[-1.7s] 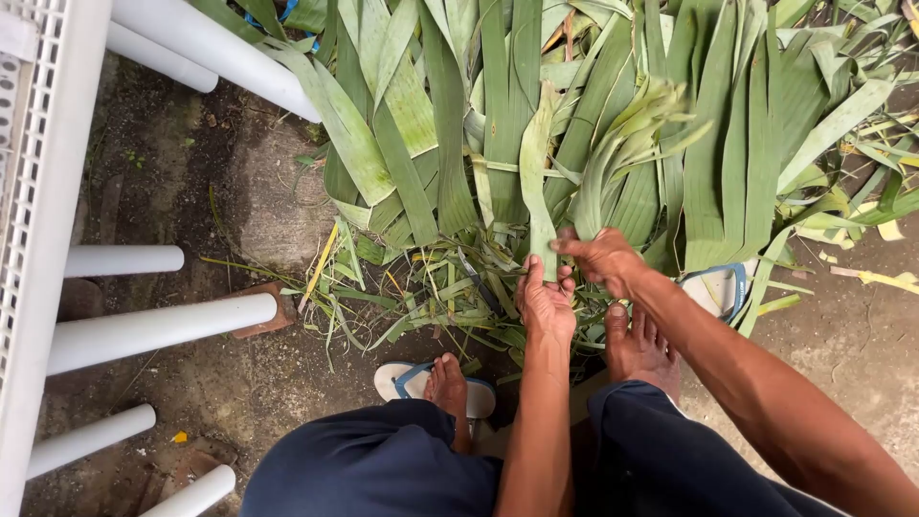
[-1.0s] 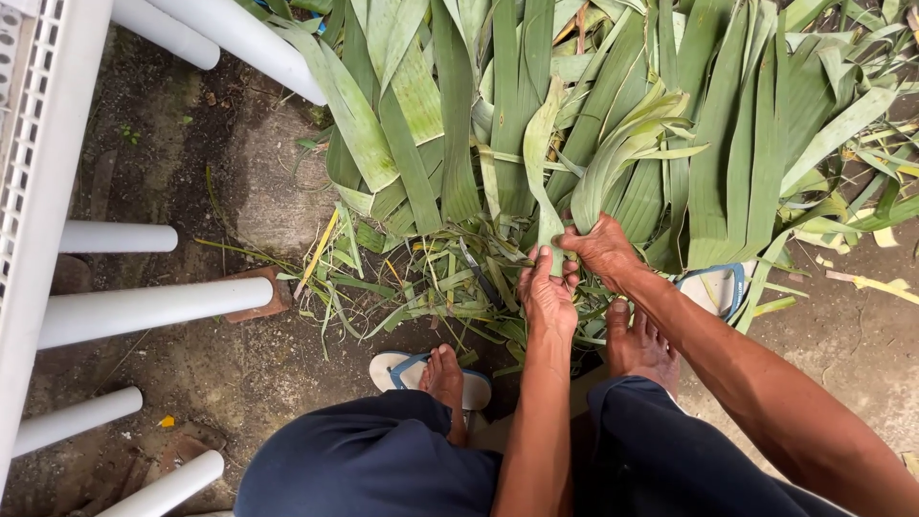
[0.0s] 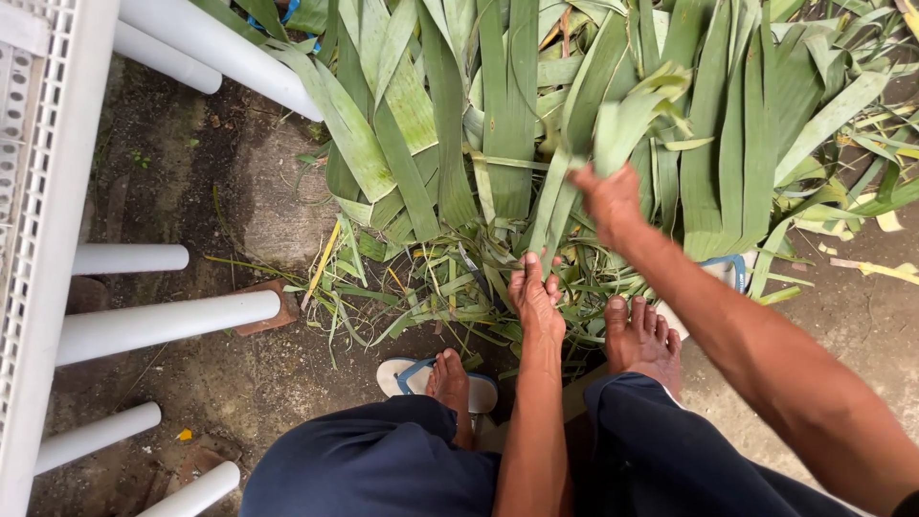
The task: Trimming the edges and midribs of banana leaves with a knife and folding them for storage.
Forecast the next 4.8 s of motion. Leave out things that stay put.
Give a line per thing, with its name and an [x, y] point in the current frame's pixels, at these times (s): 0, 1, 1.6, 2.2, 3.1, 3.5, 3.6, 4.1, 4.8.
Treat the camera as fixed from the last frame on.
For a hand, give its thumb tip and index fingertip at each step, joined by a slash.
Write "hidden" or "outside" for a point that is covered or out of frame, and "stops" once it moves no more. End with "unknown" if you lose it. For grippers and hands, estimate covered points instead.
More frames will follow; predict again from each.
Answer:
bundle of banana leaf strips: [625, 126] [608, 166] [654, 132] [602, 177] [602, 174] [680, 117] [678, 128] [707, 147] outside
single long banana leaf strip: [549, 208] [535, 210] [529, 218] [527, 214] [545, 206] [479, 211] [457, 176] [234, 109] hidden
left hand: [531, 253]/[542, 251] [533, 261]/[549, 264] [549, 272]/[561, 277] [549, 266]/[566, 269] [533, 271]/[558, 269] [483, 260]/[508, 253] [444, 193]/[482, 194] [71, 108]/[120, 53] [304, 373]/[320, 347]
right hand: [573, 171]/[585, 167] [554, 226]/[569, 232] [593, 178]/[611, 198] [552, 240]/[561, 245] [554, 234]/[571, 231] [627, 154]/[646, 157] [631, 185]/[645, 191] [659, 177]/[666, 185] [886, 130]/[886, 100]

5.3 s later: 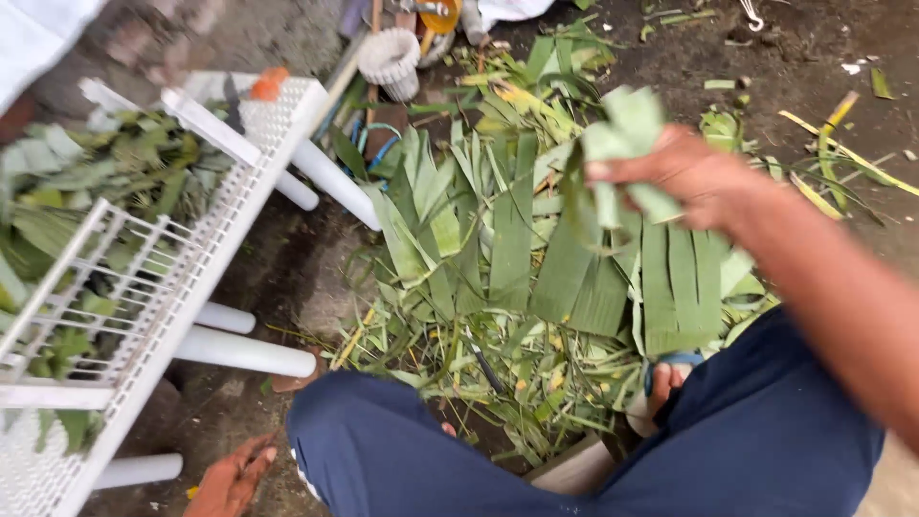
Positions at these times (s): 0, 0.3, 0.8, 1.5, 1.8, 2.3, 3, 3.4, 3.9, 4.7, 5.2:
bundle of banana leaf strips: [620, 151] [550, 214] [523, 216] [510, 259] [500, 254] [487, 246] [471, 251] [469, 262] [427, 255] [357, 286] [395, 186]
small black-handled knife: [485, 369] [485, 369] [485, 369] hidden hidden hidden hidden hidden hidden hidden [510, 235]
left hand: [271, 448]/[269, 439] outside/[187, 511] [299, 328]/[302, 307] [494, 247]/[502, 257] [476, 241]/[486, 243] [472, 245]/[478, 244] [473, 237]/[480, 240] [457, 240]/[446, 242] [414, 226]/[439, 230] [331, 262]/[344, 258] [368, 169]/[377, 159]
right hand: [589, 177]/[598, 164] [530, 225]/[551, 221] [498, 223]/[512, 227] [496, 243]/[504, 281] [493, 267]/[501, 289] [501, 230]/[490, 267] [470, 267]/[467, 297] [455, 270]/[455, 283] [442, 290]/[444, 304] [499, 389]/[521, 383] [522, 248]/[499, 248]

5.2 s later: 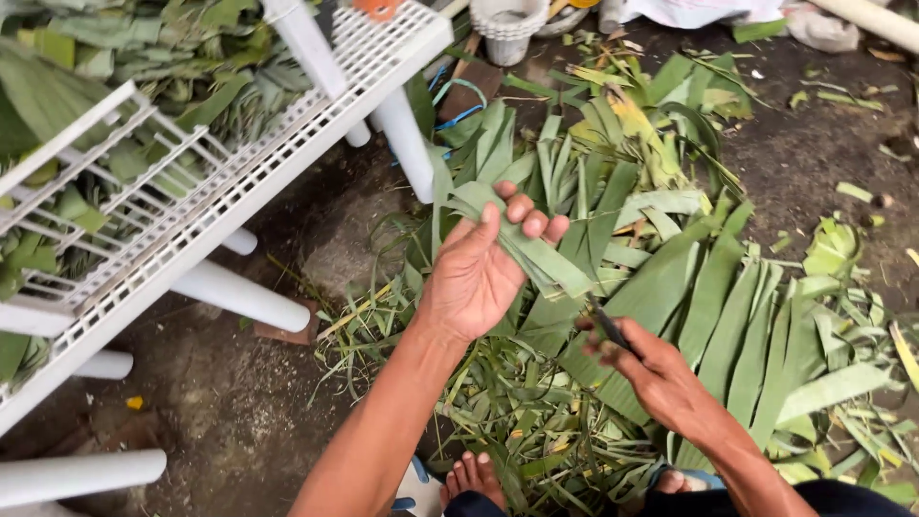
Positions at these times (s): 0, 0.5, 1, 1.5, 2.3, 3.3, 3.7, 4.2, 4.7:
bundle of banana leaf strips: [517, 241] [551, 255] [560, 275] [545, 268] [562, 272] [562, 268] [569, 277] [558, 273] [547, 267]
small black-handled knife: [609, 326] [642, 341] [690, 300] [659, 299] [668, 293] [667, 297] [632, 327] [652, 320] [654, 310]
left hand: [492, 206]/[507, 194] [525, 222]/[534, 208] [554, 245]/[564, 230] [567, 263]/[569, 241] [583, 277]/[580, 237] [577, 275]/[579, 238] [585, 284]/[592, 250] [573, 280]/[578, 247] [594, 296]/[589, 250]
right hand: [615, 346]/[582, 327] [634, 360]/[605, 342] [626, 329]/[625, 315] [614, 330]/[607, 316] [618, 330]/[614, 303] [633, 328]/[634, 293] [637, 346]/[604, 354] [655, 340]/[623, 358] [616, 319]/[606, 332]

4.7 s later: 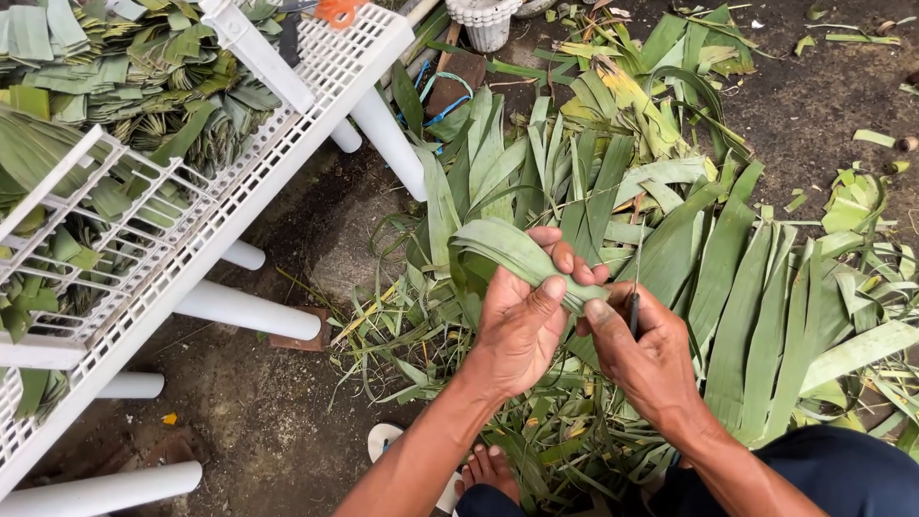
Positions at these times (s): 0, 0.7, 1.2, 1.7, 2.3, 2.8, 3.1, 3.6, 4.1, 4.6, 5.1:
bundle of banana leaf strips: [520, 258] [531, 261] [536, 267] [536, 263] [527, 267] [523, 282] [494, 292] [558, 337] [562, 357] [545, 368] [517, 350]
small black-handled knife: [635, 292] [656, 284] [649, 304] [608, 296] [628, 292] [597, 313] [567, 337] [590, 326] [599, 351] [582, 367] [571, 386]
left hand: [563, 285]/[558, 238] [544, 269]/[549, 236] [551, 277]/[556, 243] [555, 277]/[555, 239] [566, 291]/[562, 247] [504, 247]/[521, 238] [485, 255]/[504, 256] [572, 376]/[568, 376] [570, 395]/[567, 386] [558, 424]/[547, 400] [523, 359]/[536, 365]
right hand: [596, 305]/[590, 318] [662, 303]/[612, 314] [646, 329]/[614, 347] [613, 314]/[590, 341] [632, 301]/[593, 323] [570, 324]/[565, 340] [542, 344]/[533, 364] [554, 342]/[577, 330] [559, 370]/[581, 354] [557, 390]/[573, 375] [572, 377]/[548, 368]

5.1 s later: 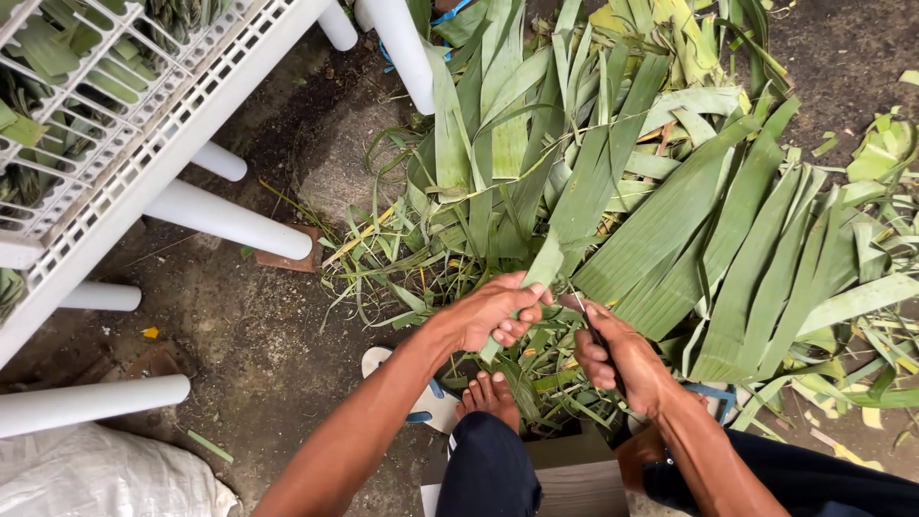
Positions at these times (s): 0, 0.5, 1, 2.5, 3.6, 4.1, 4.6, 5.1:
bundle of banana leaf strips: [534, 280] [597, 272] [623, 254] [647, 252] [637, 264] [624, 261] [630, 298] [617, 316]
small black-handled knife: [589, 319] [629, 291] [650, 277] [643, 265] [648, 277] [628, 274] [587, 262] [590, 261]
left hand: [541, 289]/[552, 296] [595, 291]/[597, 305] [615, 278]/[616, 289] [580, 217]/[648, 285] [582, 222]/[637, 306] [579, 227]/[631, 309] [609, 294]/[601, 309] [611, 311]/[605, 299]
right hand: [592, 310]/[564, 300] [640, 289]/[614, 269] [658, 271]/[628, 264] [660, 274]/[629, 243] [661, 280]/[633, 250] [646, 283]/[619, 256] [666, 329]/[646, 316] [640, 360]/[619, 316]

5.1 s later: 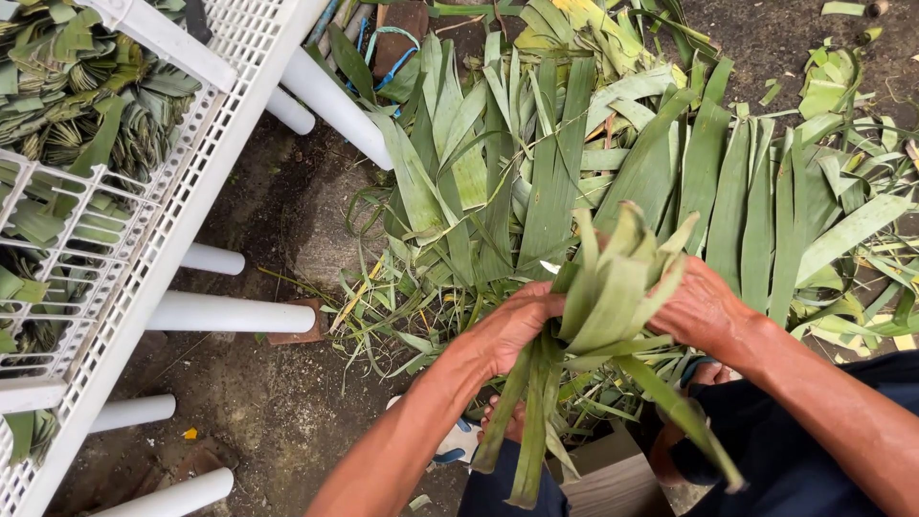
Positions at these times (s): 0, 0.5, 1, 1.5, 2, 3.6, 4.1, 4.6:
bundle of banana leaf strips: [592, 316] [573, 329] [554, 371] [572, 289] [574, 264] outside outside hidden
small black-handled knife: [557, 270] [553, 278] [668, 197] [802, 170] [689, 214] hidden hidden [738, 177]
left hand: [578, 314]/[574, 303] [566, 324]/[558, 313] [532, 386]/[548, 376] [562, 257]/[553, 237] [527, 210]/[541, 197] outside outside outside
right hand: [628, 352]/[598, 314] [628, 346]/[586, 293] [665, 231]/[668, 191] [736, 193]/[708, 192] [626, 232]/[608, 189] unknown

